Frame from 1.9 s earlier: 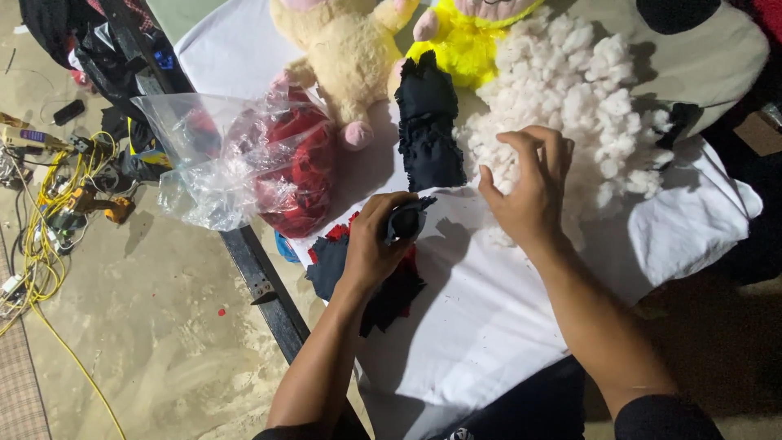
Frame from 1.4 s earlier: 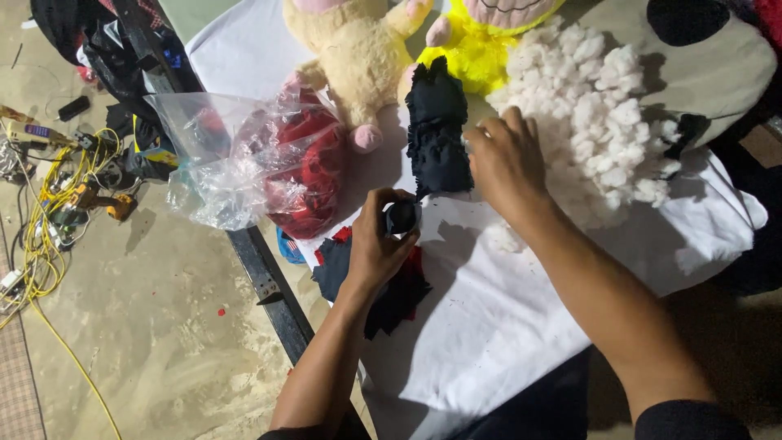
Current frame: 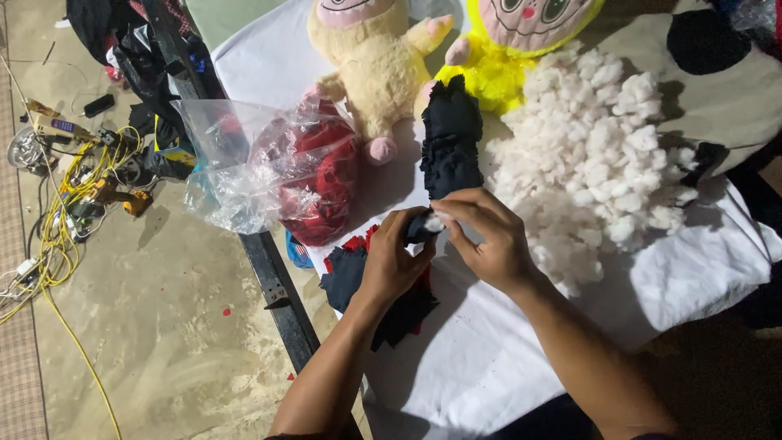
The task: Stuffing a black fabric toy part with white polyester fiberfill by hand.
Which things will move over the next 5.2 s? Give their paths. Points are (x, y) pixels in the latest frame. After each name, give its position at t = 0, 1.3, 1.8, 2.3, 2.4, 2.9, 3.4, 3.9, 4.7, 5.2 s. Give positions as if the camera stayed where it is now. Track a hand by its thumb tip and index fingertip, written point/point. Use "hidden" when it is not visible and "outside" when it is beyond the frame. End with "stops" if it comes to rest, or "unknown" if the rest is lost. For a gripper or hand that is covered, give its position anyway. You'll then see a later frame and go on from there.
black fabric toy part: (420, 226) (435, 252) (433, 259) (436, 262) (435, 260) (434, 257) (428, 243) (424, 240) (434, 241) (436, 250)
left hand: (431, 245)/(426, 211) (432, 232)/(438, 236) (432, 242)/(432, 246) (434, 241)/(433, 246) (433, 239)/(434, 244) (429, 238)/(431, 243) (446, 272)/(442, 244) (434, 258)/(432, 206) (441, 266)/(443, 201) (446, 264)/(453, 210)
right hand: (447, 214)/(430, 203) (439, 265)/(429, 261) (438, 271)/(441, 274) (438, 270)/(445, 278) (434, 270)/(435, 273) (443, 268)/(440, 270) (443, 243)/(436, 239) (437, 253)/(435, 242) (512, 197)/(533, 189) (696, 187)/(725, 146)

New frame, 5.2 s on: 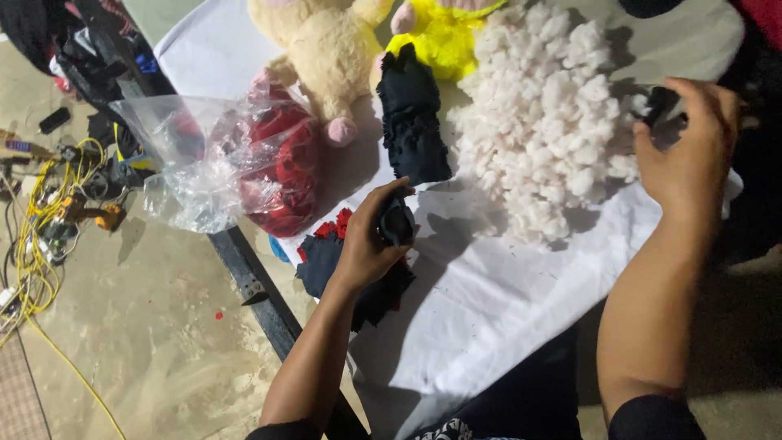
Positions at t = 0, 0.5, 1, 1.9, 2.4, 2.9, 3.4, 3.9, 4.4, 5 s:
tuft of white fiberfill: (638, 105) (645, 100) (421, 197) (385, 202) hidden hidden hidden hidden hidden hidden
left hand: (409, 236)/(406, 181) (407, 235)/(385, 191) (400, 225)/(388, 185) (364, 207)/(371, 200) (369, 205)/(377, 206) (362, 209)/(374, 208) (367, 209)/(377, 213) (370, 211)/(379, 217) (366, 212)/(376, 214) (363, 208)/(373, 213)
right hand: (643, 127)/(665, 82) (643, 107)/(638, 92) (423, 207)/(422, 177) (392, 224)/(385, 208) (389, 244)/(391, 219) (389, 234)/(377, 212) (394, 233)/(383, 218) (403, 240)/(393, 223) (391, 249)/(393, 234) (394, 246)/(401, 240)

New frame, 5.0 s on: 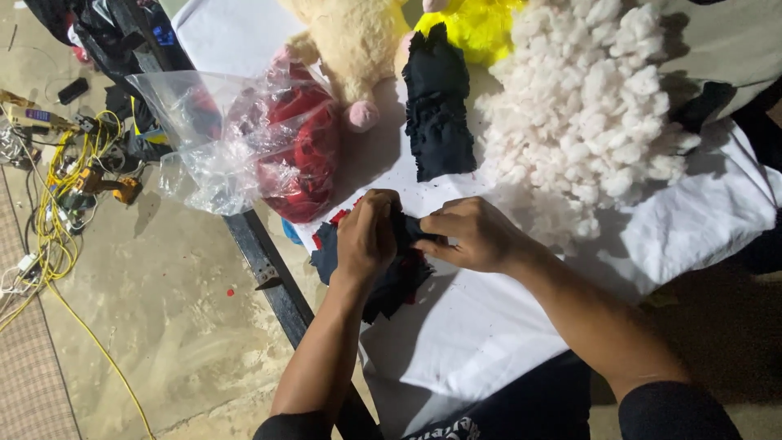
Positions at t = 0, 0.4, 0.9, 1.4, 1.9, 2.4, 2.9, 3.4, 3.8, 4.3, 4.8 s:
black fabric toy part: (411, 231) (422, 224) (420, 216) (411, 216) (416, 199) (423, 214) (419, 233) (405, 200) (420, 185) (436, 162) (468, 42)
left hand: (387, 202)/(397, 207) (399, 206)/(407, 211) (391, 204)/(402, 207) (381, 203)/(393, 202) (385, 210)/(395, 189) (403, 205)/(411, 196) (392, 200)/(402, 196) (384, 190)/(394, 182) (407, 198)/(394, 167) (408, 195)/(390, 157) (382, 186)/(380, 160)
right hand: (417, 242)/(424, 237) (419, 243)/(423, 223) (432, 235)/(425, 212) (421, 231)/(412, 209) (446, 194)/(441, 182) (448, 192)/(445, 184) (445, 196)/(433, 202) (426, 204)/(398, 187) (428, 199)/(410, 169) (454, 186)/(432, 160) (475, 51)/(487, 27)

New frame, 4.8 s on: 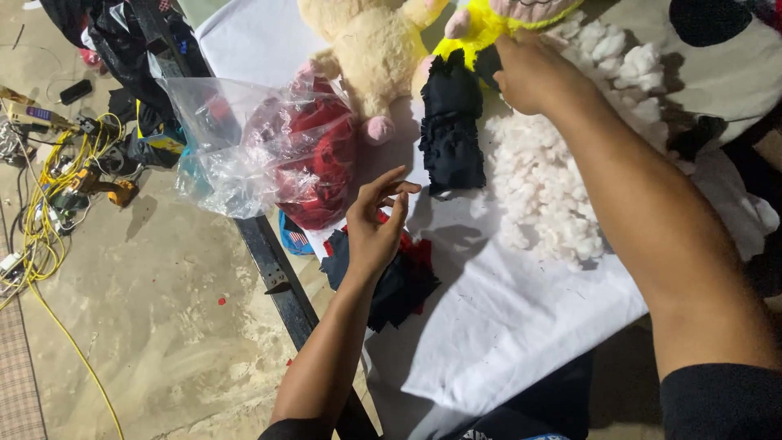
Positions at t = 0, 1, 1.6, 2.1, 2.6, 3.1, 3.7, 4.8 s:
black fabric toy part: (489, 66) (479, 93) (493, 96) (486, 95) (492, 85) stops
black fabric toy part: (342, 257) (382, 284) (366, 258) (363, 261) (361, 262) (380, 236) (415, 185) (410, 189)
tuft of white fiberfill: hidden hidden hidden hidden hidden hidden (533, 47) (433, 213)
left hand: (406, 192)/(404, 169) (391, 245)/(380, 253) (363, 272)/(367, 267) (360, 280)/(361, 273) (356, 282)/(348, 278) (377, 227)/(368, 211) (419, 202)/(428, 190) (419, 220)/(424, 204)
right hand: (494, 74)/(505, 53) (487, 126)/(494, 48) (524, 123)/(523, 130) (494, 103)/(507, 82) (562, 14)/(557, 30) (528, 75)/(513, 67) (561, 70)/(538, 50) (442, 196)/(425, 184)

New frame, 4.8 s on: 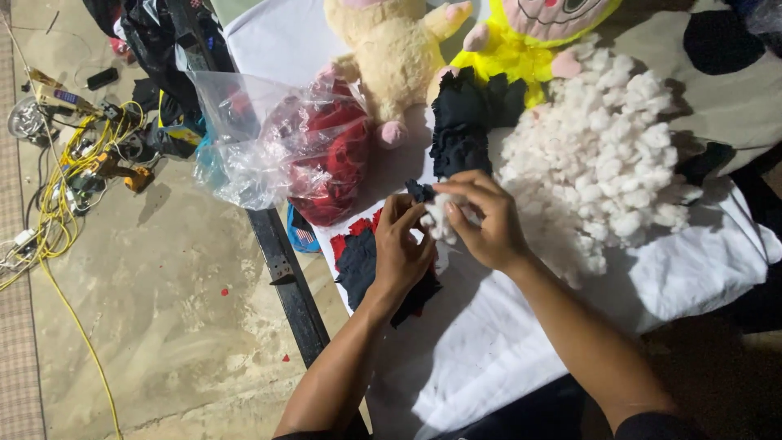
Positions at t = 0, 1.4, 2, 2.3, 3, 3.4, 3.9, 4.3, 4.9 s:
black fabric toy part: (419, 193) (430, 190) (435, 194) (430, 195) (424, 194) (425, 204) (419, 203) (439, 199) (432, 200)
tuft of white fiberfill: (440, 218) (449, 219) (465, 222) (446, 219) (446, 225) (437, 234) (438, 230) (448, 218) (434, 220)
left hand: (426, 224)/(432, 208) (429, 214)/(439, 213) (430, 216)/(445, 206) (419, 215)/(430, 207) (443, 226)/(441, 213) (422, 220)/(414, 203) (422, 223)/(409, 215) (447, 224)/(433, 202) (431, 219)/(420, 213)
right hand: (450, 202)/(434, 189) (460, 195)/(449, 202) (452, 212)/(452, 208) (439, 240)/(432, 204) (458, 206)/(452, 213) (441, 228)/(442, 201) (443, 228)/(433, 206) (448, 216)/(460, 200) (445, 220)/(446, 205)

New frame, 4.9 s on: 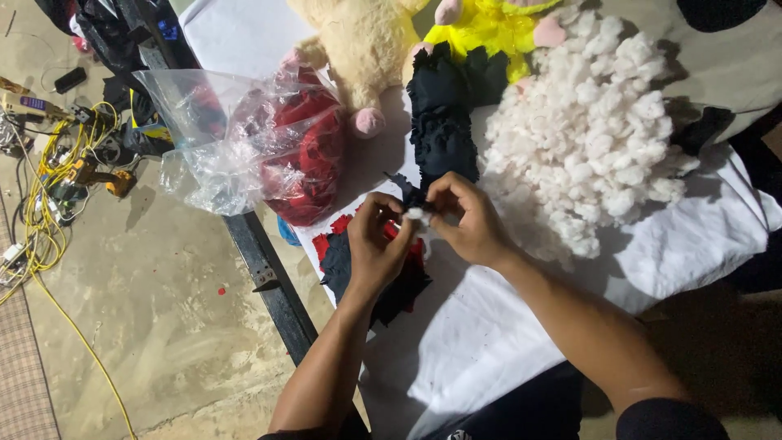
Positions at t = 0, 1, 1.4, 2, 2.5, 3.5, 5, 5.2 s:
black fabric toy part: (412, 196) (404, 216) (419, 203) (408, 199) (414, 215) (415, 228) (424, 249) (433, 263)
left hand: (412, 216)/(400, 210) (389, 226)/(391, 214) (416, 228)/(407, 204) (408, 217)/(391, 175) (408, 208)/(405, 206) (397, 208)/(402, 212) (407, 220)/(414, 221) (429, 235)/(438, 235)
right hand: (428, 215)/(427, 199) (408, 241)/(420, 244) (434, 212)/(438, 206) (420, 224)/(416, 212) (428, 206)/(423, 208) (414, 253)/(422, 243) (440, 263)/(454, 271) (451, 278)/(458, 287)

